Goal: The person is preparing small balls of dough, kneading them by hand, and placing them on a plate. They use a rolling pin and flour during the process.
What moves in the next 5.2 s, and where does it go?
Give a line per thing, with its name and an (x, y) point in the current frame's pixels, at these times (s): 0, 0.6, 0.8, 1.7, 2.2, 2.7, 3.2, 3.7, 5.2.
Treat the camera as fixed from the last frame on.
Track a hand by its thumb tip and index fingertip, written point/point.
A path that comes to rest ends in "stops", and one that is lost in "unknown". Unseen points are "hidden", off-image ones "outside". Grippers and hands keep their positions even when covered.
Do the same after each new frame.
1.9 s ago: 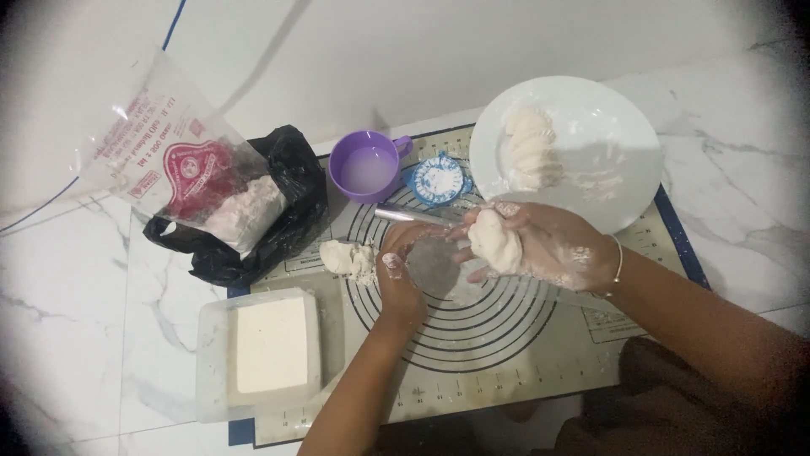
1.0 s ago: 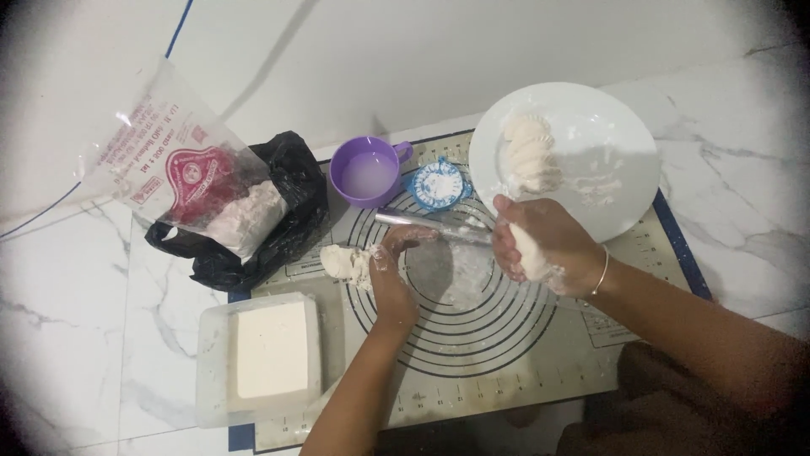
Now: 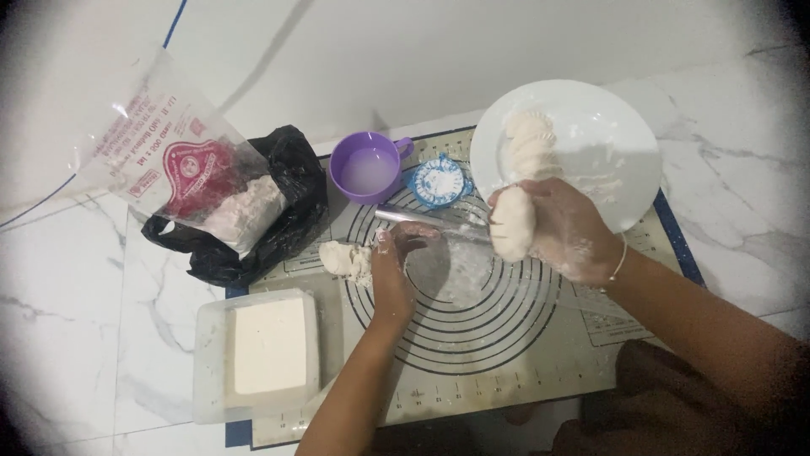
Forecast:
smooth white oval dough lump: (511, 224) (465, 244) (445, 246) (409, 262) (396, 255) (405, 259) (397, 269) (404, 254) (410, 271)
left hand: (388, 226)/(425, 224) (415, 217)/(458, 210) (411, 235)/(456, 222) (404, 228)/(434, 232) (394, 235)/(420, 218) (372, 224)/(405, 244) (388, 225)/(402, 253) (359, 224)/(408, 238) (401, 230)/(416, 272)
right hand: (520, 184)/(497, 204) (461, 254)/(466, 212) (451, 270)/(456, 238) (418, 297)/(408, 274) (406, 303)/(395, 281) (453, 278)/(433, 253) (456, 280)/(449, 256) (461, 274)/(454, 245) (468, 259)/(469, 223)

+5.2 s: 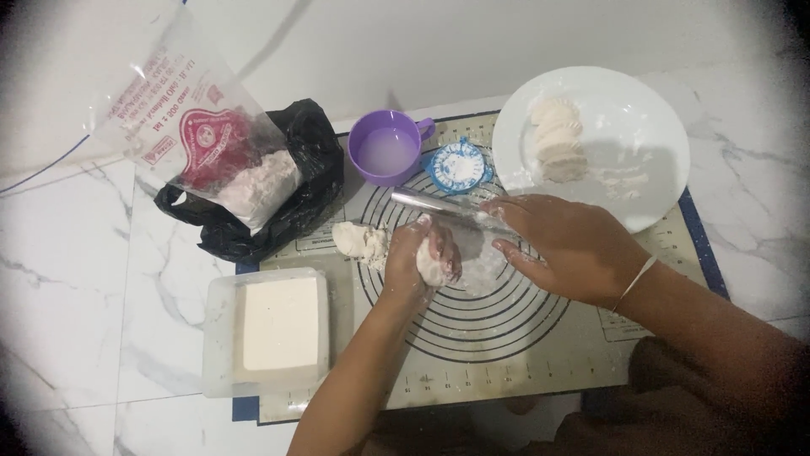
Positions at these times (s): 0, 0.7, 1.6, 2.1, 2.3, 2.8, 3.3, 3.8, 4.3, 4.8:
smooth white oval dough lump: (433, 257) (426, 257) (443, 221) (430, 252) (425, 249) (473, 275) (490, 251) (514, 233) (517, 245) (507, 252)
left hand: (425, 214)/(438, 259) (412, 208)/(429, 251) (417, 200)/(443, 187) (411, 205)/(438, 235) (411, 204)/(436, 233) (505, 290)/(489, 262) (427, 207)/(469, 189) (447, 212)/(459, 201) (481, 236)/(469, 236) (516, 252)/(457, 182)
right hand: (496, 248)/(498, 211) (494, 252)/(495, 218) (487, 243)/(487, 227) (489, 244)/(485, 229) (490, 245)/(485, 232) (484, 210)/(445, 249) (479, 215)/(461, 229) (496, 219)/(482, 202) (500, 216)/(478, 210) (505, 210)/(470, 216)

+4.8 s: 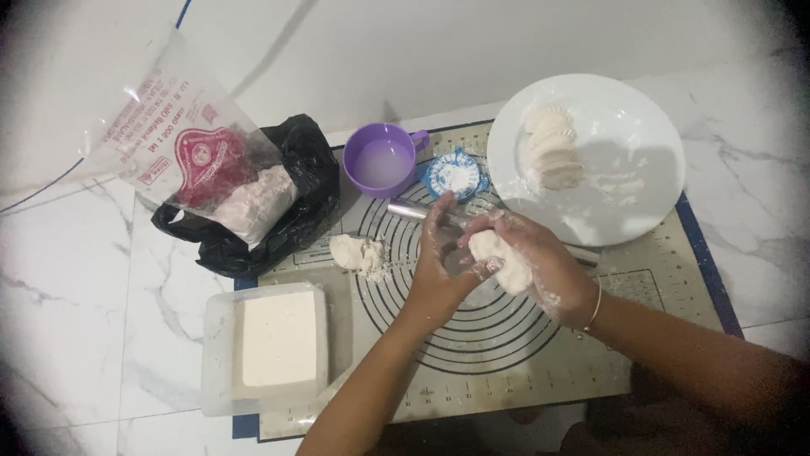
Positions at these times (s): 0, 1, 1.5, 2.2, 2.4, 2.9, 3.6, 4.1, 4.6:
smooth white oval dough lump: (501, 261) (517, 263) (520, 265) (524, 243) (548, 245) (557, 253) (546, 251) (516, 241) (515, 246)
left hand: (508, 262)/(450, 191) (478, 258)/(451, 193) (474, 254)/(453, 194) (425, 218)/(455, 200) (429, 218)/(461, 204) (438, 221)/(472, 209) (450, 230)/(478, 220) (450, 228)/(477, 219) (428, 219)/(446, 213)
right hand: (498, 219)/(464, 225) (488, 231)/(479, 245) (489, 230)/(488, 254) (507, 208)/(487, 211) (527, 178)/(506, 219) (539, 182)/(534, 244) (525, 199)/(533, 242) (522, 205)/(497, 218) (489, 216)/(478, 216)

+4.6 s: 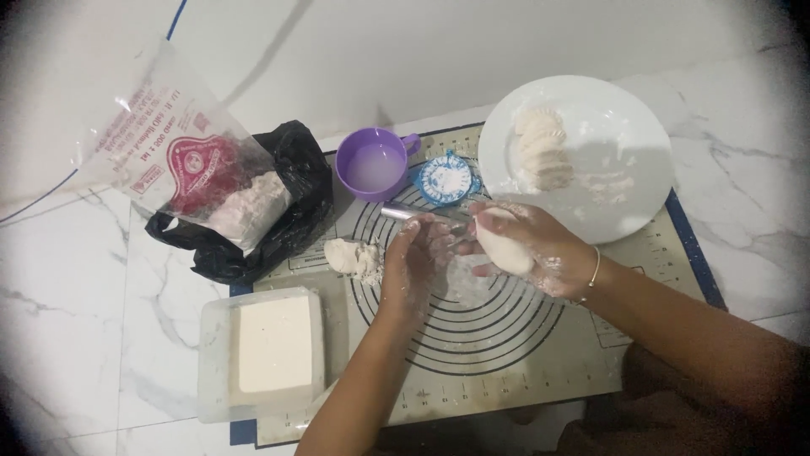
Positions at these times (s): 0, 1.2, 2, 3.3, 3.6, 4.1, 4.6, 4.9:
smooth white oval dough lump: (504, 243) (496, 243) (426, 276) (416, 256) (439, 241) (426, 262) stops
left hand: (418, 219)/(436, 213) (445, 225)/(480, 219) (392, 229)/(424, 274) (393, 219)/(413, 241) (425, 214)/(445, 208) (430, 231)/(434, 228) (422, 224)/(432, 265) (427, 222)/(436, 260)
right hand: (477, 214)/(468, 215) (485, 216)/(486, 248) (494, 230)/(451, 238) (550, 198)/(501, 208) (575, 175)/(522, 191) (573, 169)/(527, 183) (573, 208)/(587, 166) (574, 217)/(591, 171)

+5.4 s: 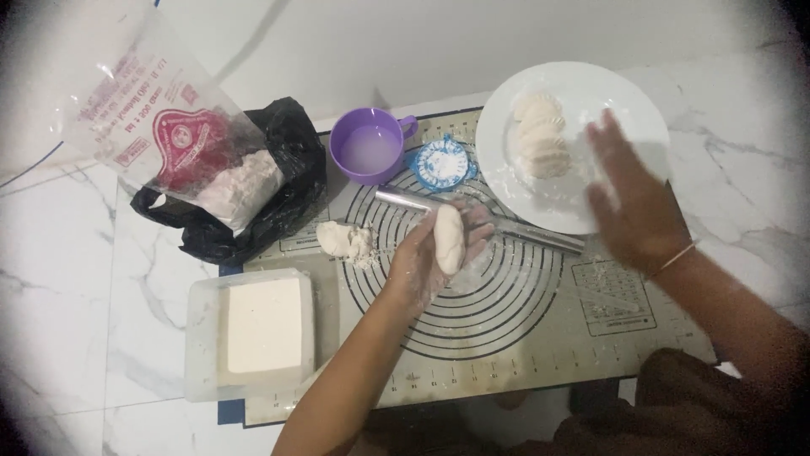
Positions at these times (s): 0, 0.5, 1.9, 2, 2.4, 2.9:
smooth white oval dough lump: (448, 238) (441, 254) (474, 244) (493, 248) (525, 255) (521, 245)
left hand: (436, 210)/(466, 203) (392, 208)/(468, 191) (391, 208)/(432, 184) (396, 209)/(433, 183) (403, 211)/(440, 187) (412, 213)/(449, 195)
right hand: (585, 185)/(589, 129) (447, 328)/(424, 255) (453, 237)/(456, 210) (464, 225)/(459, 222) (501, 184)/(502, 251) (496, 179)/(503, 235)

